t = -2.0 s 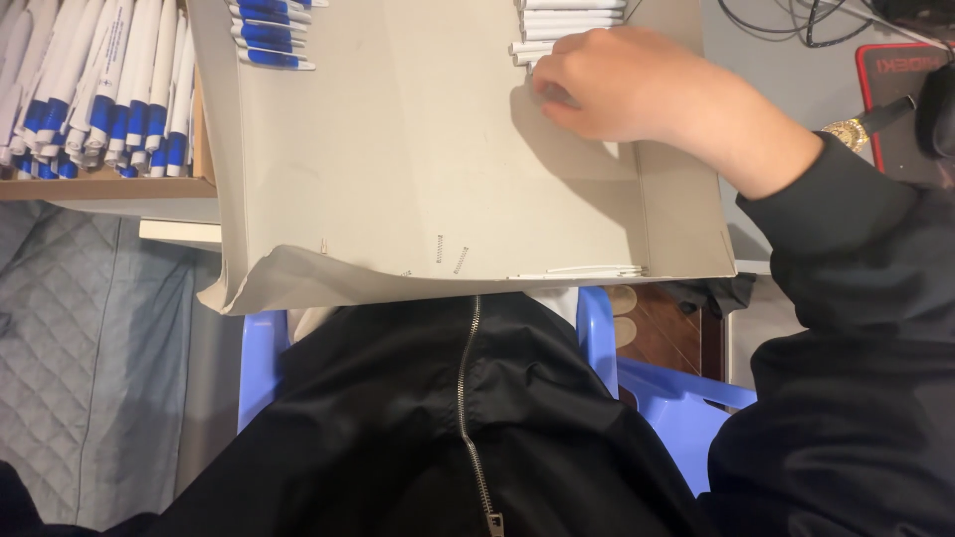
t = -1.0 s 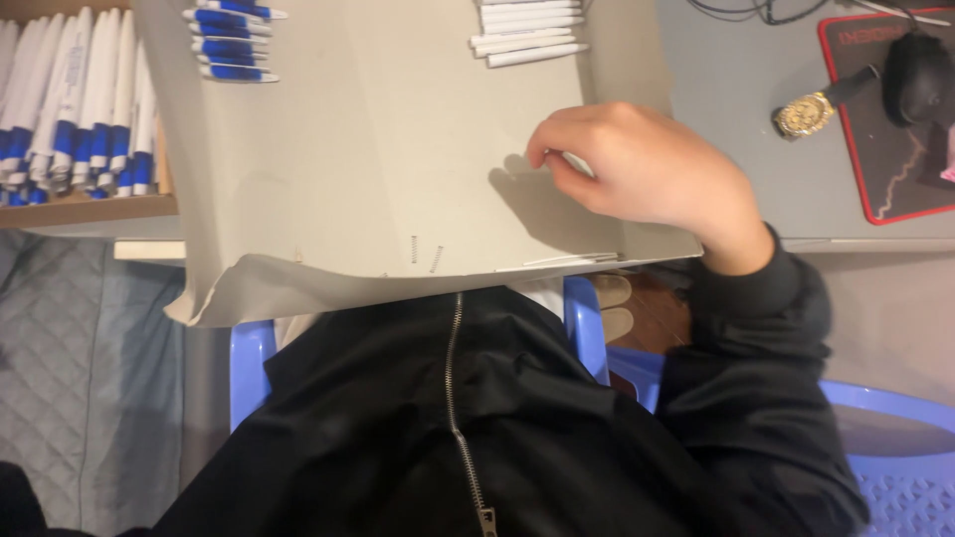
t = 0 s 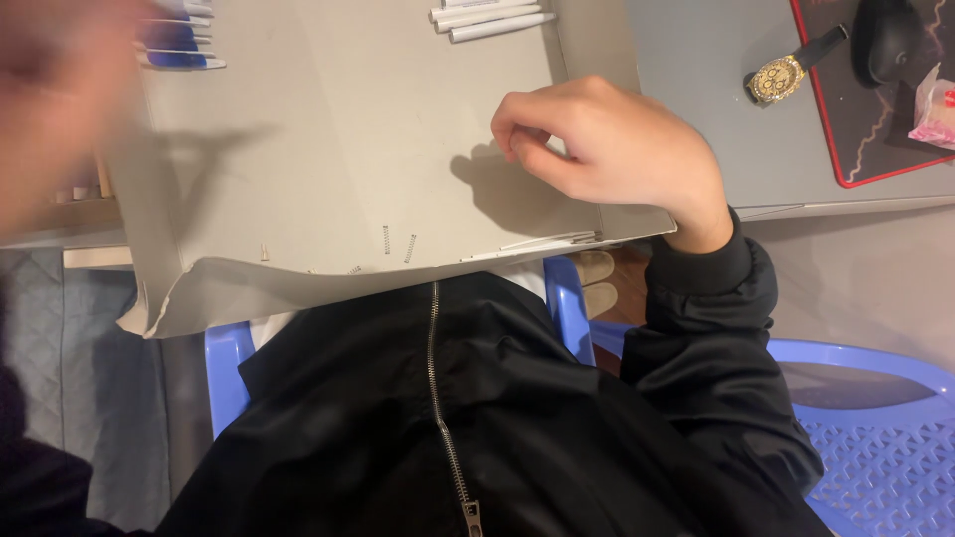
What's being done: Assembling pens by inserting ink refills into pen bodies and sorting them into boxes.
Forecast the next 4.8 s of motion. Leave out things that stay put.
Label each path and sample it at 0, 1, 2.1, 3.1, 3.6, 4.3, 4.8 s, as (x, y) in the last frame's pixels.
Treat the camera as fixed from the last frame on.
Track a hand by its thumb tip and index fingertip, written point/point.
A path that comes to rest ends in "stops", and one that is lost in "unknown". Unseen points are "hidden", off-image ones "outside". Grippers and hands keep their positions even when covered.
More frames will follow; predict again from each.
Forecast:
white pen barrel: hidden (448, 134) (457, 123) stops
blue pen top with white clip: hidden (357, 149) (368, 127) (370, 124) (365, 126) stops
left hand: (171, 69)/(223, 10) (347, 160)/(360, 122) (338, 125)/(355, 149) (353, 129)/(355, 116) (354, 131)/(363, 122) (358, 140)/(354, 127) (352, 135)/(360, 137)
right hand: (529, 136)/(515, 150) (518, 112)/(527, 164) (517, 103)/(574, 154) (521, 87)/(575, 144) (512, 104)/(538, 145) (508, 100)/(530, 156) (508, 116)/(518, 142)

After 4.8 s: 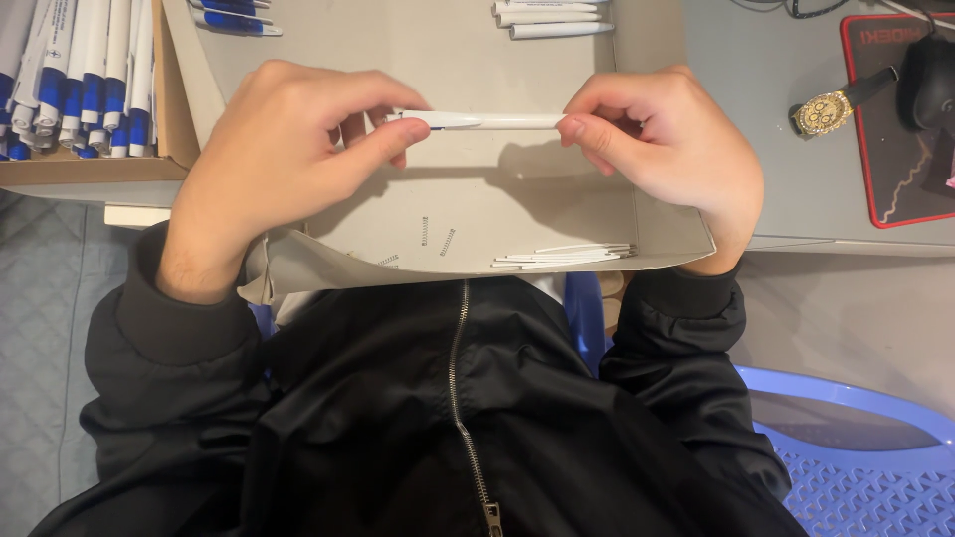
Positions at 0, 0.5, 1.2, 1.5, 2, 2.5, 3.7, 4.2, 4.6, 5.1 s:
left hand: (417, 125)/(421, 127) (418, 137)/(425, 118) (428, 156)/(433, 113) (418, 137)/(424, 128) (427, 159)/(433, 110) (422, 136)/(427, 133) (416, 127)/(419, 140) (413, 126)/(416, 144) stops
right hand: (567, 123)/(572, 149) (573, 104)/(577, 155) (567, 117)/(572, 144) (568, 112)/(571, 156) (564, 121)/(570, 142) (560, 127)/(569, 138) (565, 126)/(555, 143) (566, 127)/(555, 135) (558, 136)/(567, 132) (559, 137)/(565, 133)

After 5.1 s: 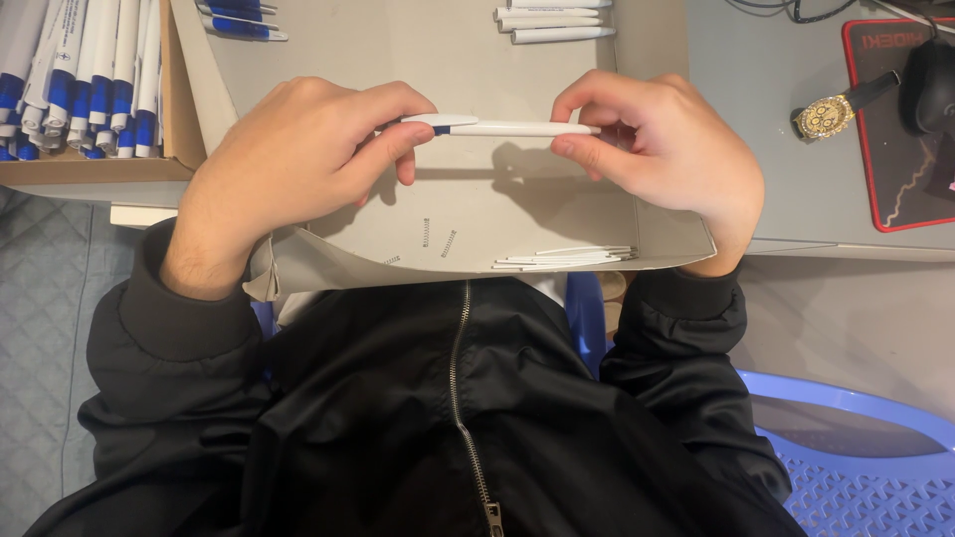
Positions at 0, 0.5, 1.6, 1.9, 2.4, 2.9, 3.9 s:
white pen barrel: (519, 128) (520, 127) (533, 117) (541, 103) (545, 94) (527, 141) (570, 101)
blue pen top with white clip: (428, 122) (428, 123) (435, 123) (427, 92) (388, 78) (382, 111) (400, 133)
thin white ink refill: hidden hidden hidden (455, 97) (454, 80) (442, 149) (456, 147)
left hand: (416, 127)/(419, 151) (414, 126)/(422, 151) (416, 125)/(418, 160) (406, 102)/(414, 130) (399, 92)/(388, 78) (431, 155)/(416, 134) (418, 166)/(385, 155)
right hand: (560, 140)/(566, 137) (562, 132)/(559, 136) (570, 119)/(561, 129) (576, 110)/(574, 123) (586, 108)/(582, 119) (561, 142)/(557, 144) (604, 86)/(600, 113)

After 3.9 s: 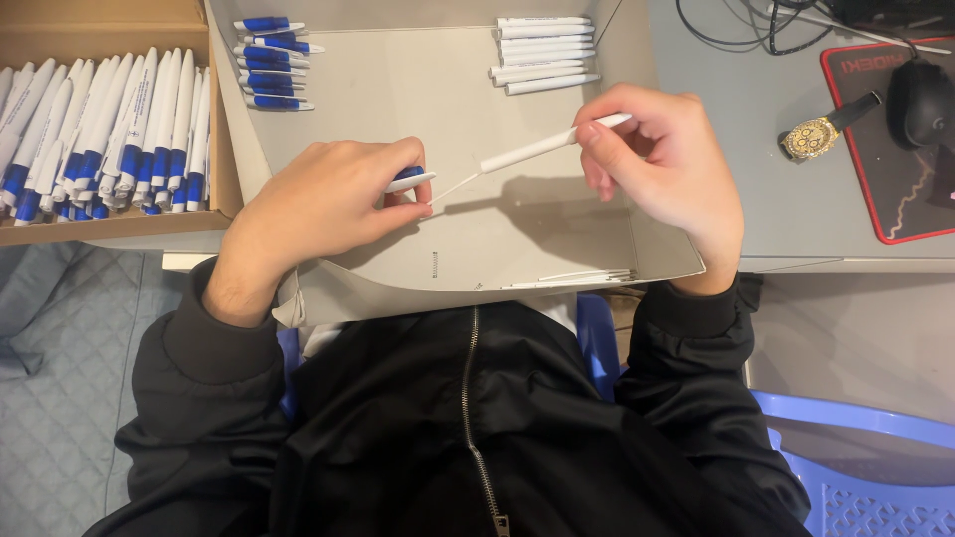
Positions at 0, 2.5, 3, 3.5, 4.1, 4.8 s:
white pen barrel: (554, 142) hidden hidden (540, 15) stops
blue pen top with white clip: (407, 178) (387, 143) (386, 147) (387, 150) (378, 135) (392, 167)
thin white ink refill: (458, 186) (457, 120) (456, 139) (455, 155) (443, 122) (449, 176)
small metal spring: hidden (502, 77) (505, 98) hidden hidden hidden
left hand: (424, 205)/(395, 197) (412, 168)/(389, 163) (410, 175)/(377, 164) (406, 176)/(378, 163) (386, 154)/(363, 159) (409, 184)/(380, 178)

